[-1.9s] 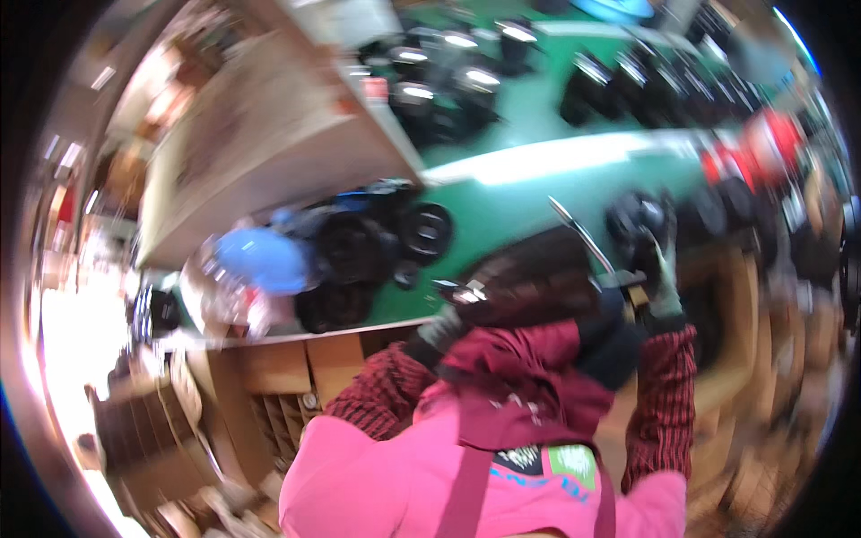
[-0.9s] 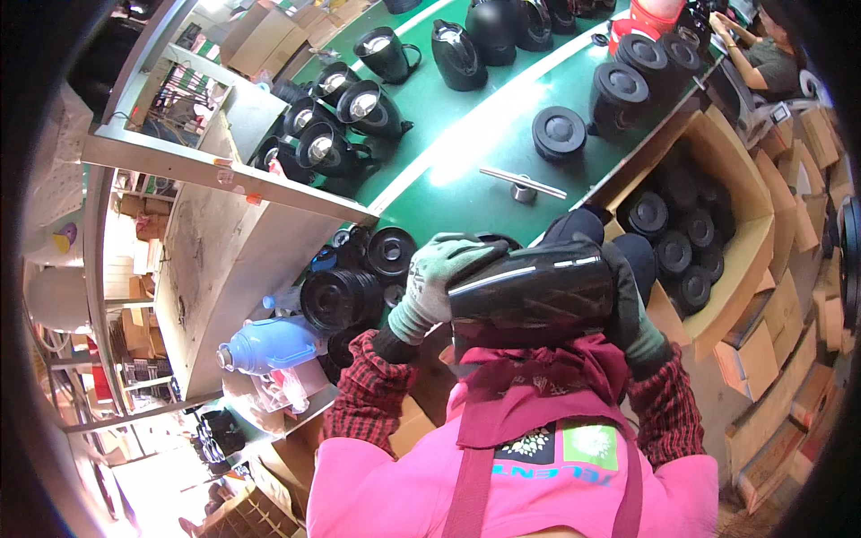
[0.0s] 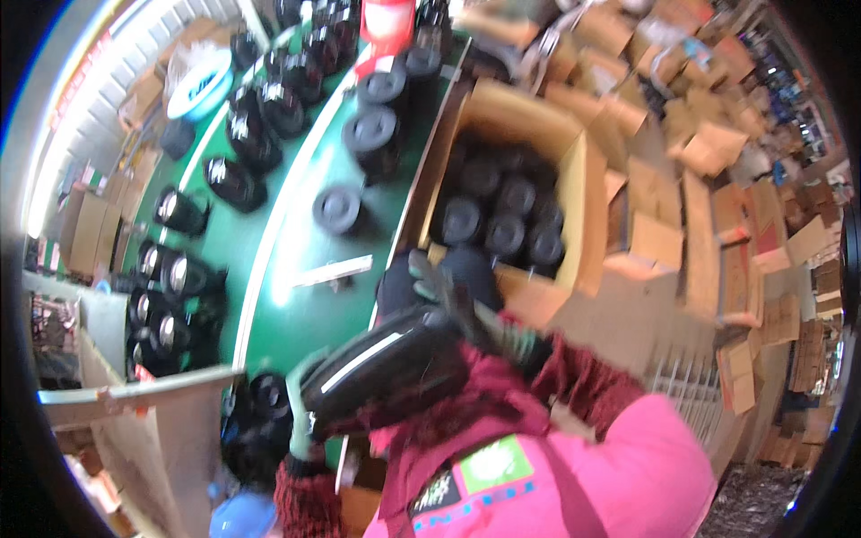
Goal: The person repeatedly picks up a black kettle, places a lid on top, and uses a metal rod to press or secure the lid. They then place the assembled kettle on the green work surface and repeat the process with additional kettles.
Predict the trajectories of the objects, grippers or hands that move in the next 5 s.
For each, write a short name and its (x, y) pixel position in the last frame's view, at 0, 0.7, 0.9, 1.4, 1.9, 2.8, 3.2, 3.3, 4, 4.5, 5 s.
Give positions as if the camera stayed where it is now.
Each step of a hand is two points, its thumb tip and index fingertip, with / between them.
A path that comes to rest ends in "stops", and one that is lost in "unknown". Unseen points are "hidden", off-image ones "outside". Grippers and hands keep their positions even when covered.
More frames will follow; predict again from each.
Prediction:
glossy black kettle: (383, 370) (385, 357) (384, 355) (447, 297) (465, 312) (434, 355) stops
round black lid: (451, 330) (441, 309) (430, 315) (465, 280) (490, 253) (429, 324) (429, 324) (429, 327) (426, 333) (424, 337) (439, 334)
metal T-handle rod tool: (335, 273) (335, 273) (335, 273) (335, 273) (335, 273) (428, 290) (427, 301) (424, 302) (428, 320) (404, 296) (428, 306)
left hand: (340, 377)/(326, 344) (343, 378)/(328, 348) (340, 384)/(335, 363) (417, 366)/(369, 314) (458, 394)/(440, 371) (406, 291)/(401, 266) (415, 305)/(417, 287) (414, 307)/(416, 290) (468, 296)/(477, 270) (359, 275)/(373, 267) (425, 332)/(414, 299)
right hand: (425, 306)/(405, 286) (431, 292)/(407, 290) (444, 323)/(414, 284) (454, 299)/(444, 272) (492, 266)/(469, 248) (446, 290)/(433, 271) (452, 310)/(438, 278) (452, 292)/(432, 270) (375, 376)/(355, 353) (444, 317)/(430, 284) (455, 295)/(432, 282)

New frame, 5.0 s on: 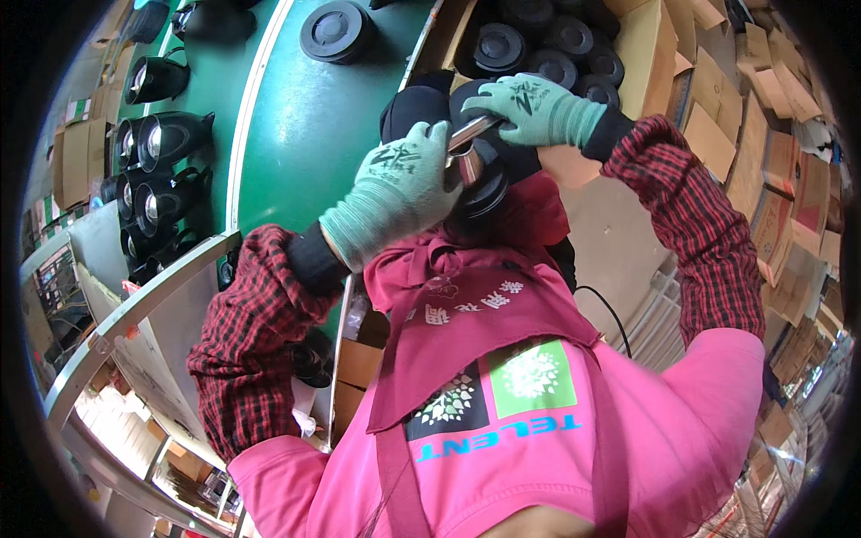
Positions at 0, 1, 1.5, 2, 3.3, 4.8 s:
glossy black kettle: (474, 215) (474, 215) (474, 215) (474, 215) (474, 215) (203, 79)
glossy black kettle: (157, 78) (157, 78) (157, 78) (157, 78) (157, 78) (137, 93)
round black lid: (474, 182) (454, 201) (465, 189) (401, 202) (449, 187) hidden
metal T-handle rod tool: (461, 143) (455, 181) (457, 163) (389, 191) (441, 157) (308, 128)
left hand: (455, 177)/(443, 131) (455, 165)/(480, 152) (403, 144)/(398, 149) (413, 169)/(410, 178) (419, 153)/(441, 113) (146, 84)/(142, 75)
right hand: (498, 133)/(470, 112) (448, 207)/(458, 222) (416, 120)/(398, 103) (357, 173)/(342, 157) (462, 160)/(478, 141) (210, 78)/(221, 47)

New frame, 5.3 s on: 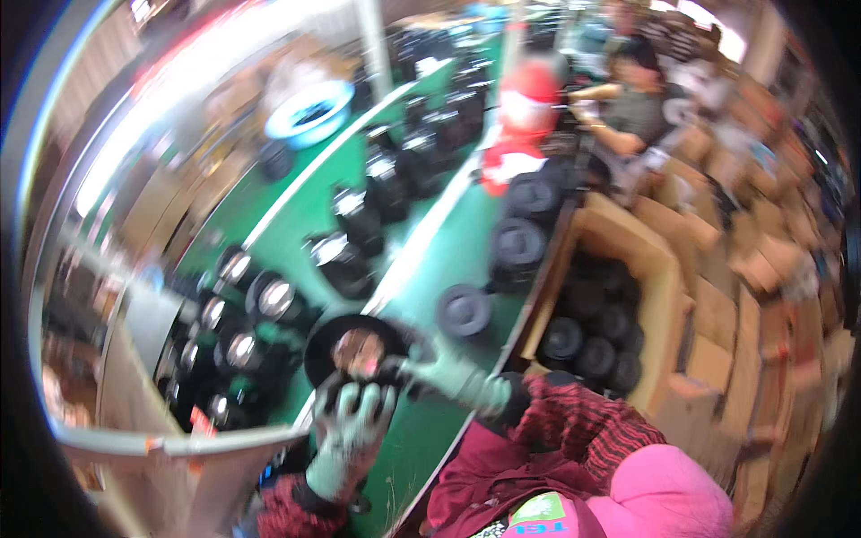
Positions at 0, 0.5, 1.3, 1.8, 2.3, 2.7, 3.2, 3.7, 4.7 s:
glossy black kettle: (355, 355) (500, 457) (439, 473) (435, 468) (471, 491) (483, 488) (492, 489) (510, 483) (550, 476)
round black lid: (464, 311) (464, 311) (463, 310) (474, 411) (527, 455) (541, 457) (548, 443) (563, 445) (603, 436)
left hand: (376, 416)/(386, 390) (437, 475)/(430, 439) (441, 509)/(431, 486) (431, 502)/(423, 477) (447, 501)/(445, 473) (448, 509)/(447, 482) (409, 484)/(408, 458) (446, 484)/(440, 453) (505, 490)/(498, 456)
right hand: (392, 364)/(394, 319) (542, 428)/(526, 420) (456, 350)/(466, 295) (483, 442)/(462, 366) (522, 495)/(514, 428) (535, 500)/(534, 438) (560, 454)/(535, 416) (554, 438)/(525, 411) (589, 425)/(567, 412)

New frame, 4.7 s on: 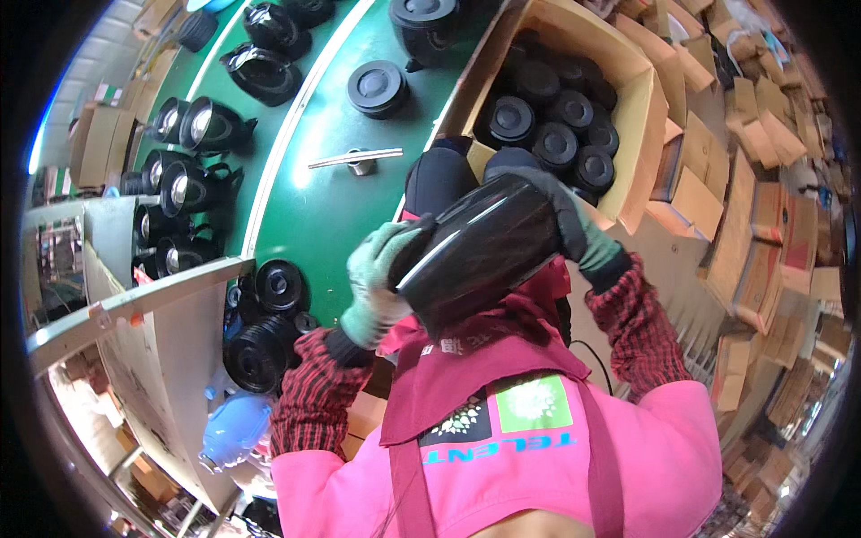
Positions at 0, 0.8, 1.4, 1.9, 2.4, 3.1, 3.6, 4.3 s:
glossy black kettle: (478, 253) (468, 261) (468, 261) (468, 261) (468, 261) (468, 261) (468, 261) (273, 190)
round black lid: (545, 202) (465, 221) (465, 221) (483, 234) (452, 240) (449, 256) (461, 236) hidden
metal T-handle rod tool: (358, 159) (378, 144) (462, 196) (452, 219) (432, 222) (446, 237) (478, 182) (321, 160)
left hand: (429, 274)/(411, 225) (417, 219)/(393, 172) (444, 197)/(449, 181) (457, 157)/(452, 140) (443, 233)/(438, 215) (431, 239)/(452, 219) (452, 208)/(449, 150) (243, 204)/(269, 183)
right hand: (524, 186)/(497, 172) (398, 153)/(388, 137) (484, 208)/(468, 170) (421, 202)/(422, 148) (415, 194)/(413, 183) (469, 249)/(465, 264) (483, 201)/(484, 216) (336, 166)/(324, 128)

